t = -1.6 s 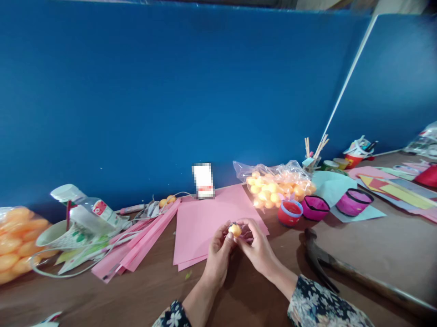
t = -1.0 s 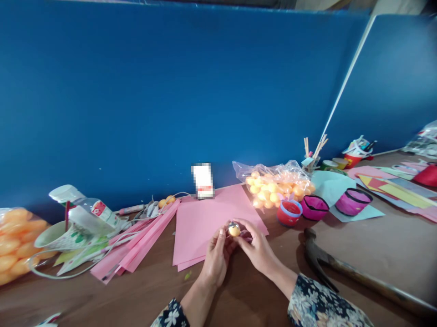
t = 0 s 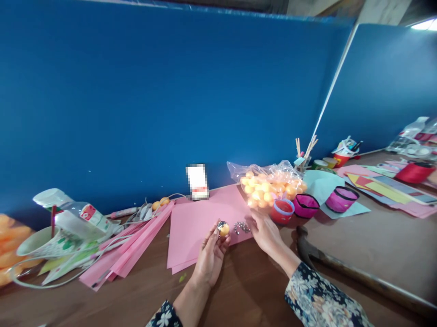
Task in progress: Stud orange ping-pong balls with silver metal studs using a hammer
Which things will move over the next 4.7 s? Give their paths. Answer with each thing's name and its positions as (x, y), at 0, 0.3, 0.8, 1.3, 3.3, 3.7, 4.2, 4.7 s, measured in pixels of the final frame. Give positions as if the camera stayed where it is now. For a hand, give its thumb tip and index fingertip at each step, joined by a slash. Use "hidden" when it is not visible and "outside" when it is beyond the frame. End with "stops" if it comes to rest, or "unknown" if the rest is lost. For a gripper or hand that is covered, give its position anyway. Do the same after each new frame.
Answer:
orange ping-pong ball with silver studs: (223, 228) (224, 229) (224, 229) (225, 231) (227, 232) (226, 232) (226, 233) (232, 237)
left hand: (218, 230)/(218, 219) (218, 230)/(220, 221) (219, 231)/(221, 224) (218, 231)/(220, 227) (220, 232)/(224, 231) (220, 232)/(224, 229) (220, 233)/(225, 230) (226, 236)/(230, 229)
right hand: (250, 219)/(247, 217) (255, 228)/(254, 227) (249, 216)/(246, 215) (234, 200)/(231, 203) (240, 197)/(237, 200) (238, 217)/(233, 214) (256, 236)/(251, 233) (257, 228)/(253, 230)

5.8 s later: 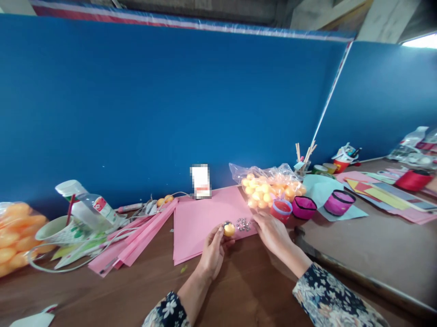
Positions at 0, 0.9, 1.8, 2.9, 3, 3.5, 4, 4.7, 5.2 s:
right hand: (256, 222)/(253, 223) (259, 228)/(256, 230) (252, 225)/(248, 227) (246, 221)/(243, 224) (246, 219)/(243, 221) (245, 216)/(245, 217) (236, 227)/(237, 227) (235, 229)/(234, 230) (234, 230)/(234, 231)

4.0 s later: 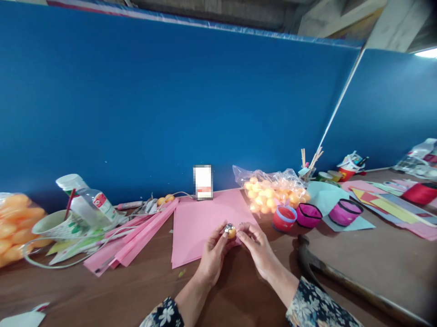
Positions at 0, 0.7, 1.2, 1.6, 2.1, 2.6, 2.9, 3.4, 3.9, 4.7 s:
right hand: (239, 232)/(240, 232) (238, 234)/(237, 235) (237, 235)/(236, 236) (236, 235)/(236, 236) (236, 235)/(236, 238) stops

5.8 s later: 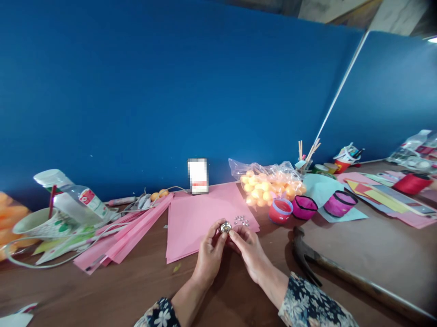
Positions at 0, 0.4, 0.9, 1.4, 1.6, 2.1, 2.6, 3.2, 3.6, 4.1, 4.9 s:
left hand: (226, 233)/(225, 221) (222, 231)/(222, 218) (219, 228)/(222, 220) (220, 229)/(224, 220) (221, 229)/(223, 221) (221, 229)/(226, 220) (219, 228)/(227, 222) (219, 229)/(223, 224) (222, 230)/(224, 224) (221, 230)/(223, 222) (215, 224)/(220, 218)
right hand: (230, 231)/(233, 234) (230, 229)/(232, 232) (229, 234)/(230, 235) (229, 237)/(230, 223) (227, 238)/(228, 224) (231, 238)/(228, 223) (232, 238)/(226, 222) (229, 240)/(227, 224) (229, 239)/(226, 226) (230, 240)/(224, 223) (252, 224)/(249, 224)

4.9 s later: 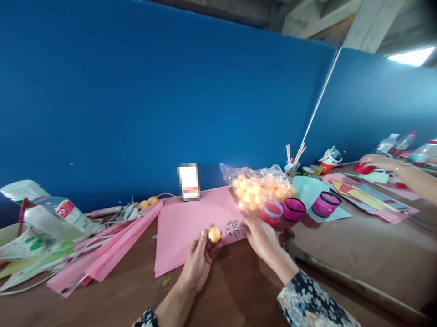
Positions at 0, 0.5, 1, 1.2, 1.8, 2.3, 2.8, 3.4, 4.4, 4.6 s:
left hand: (206, 231)/(212, 225) (206, 232)/(211, 225) (207, 232)/(212, 225) (207, 231)/(213, 224) (210, 233)/(213, 226) (212, 236)/(211, 221) stops
right hand: (244, 229)/(241, 229) (238, 227)/(236, 224) (233, 232)/(230, 235) (233, 231)/(229, 232) (228, 232)/(226, 232) (225, 235)/(225, 235) (225, 233)/(226, 234) (225, 234)/(225, 236) (222, 236)/(222, 240) (222, 237)/(222, 240)

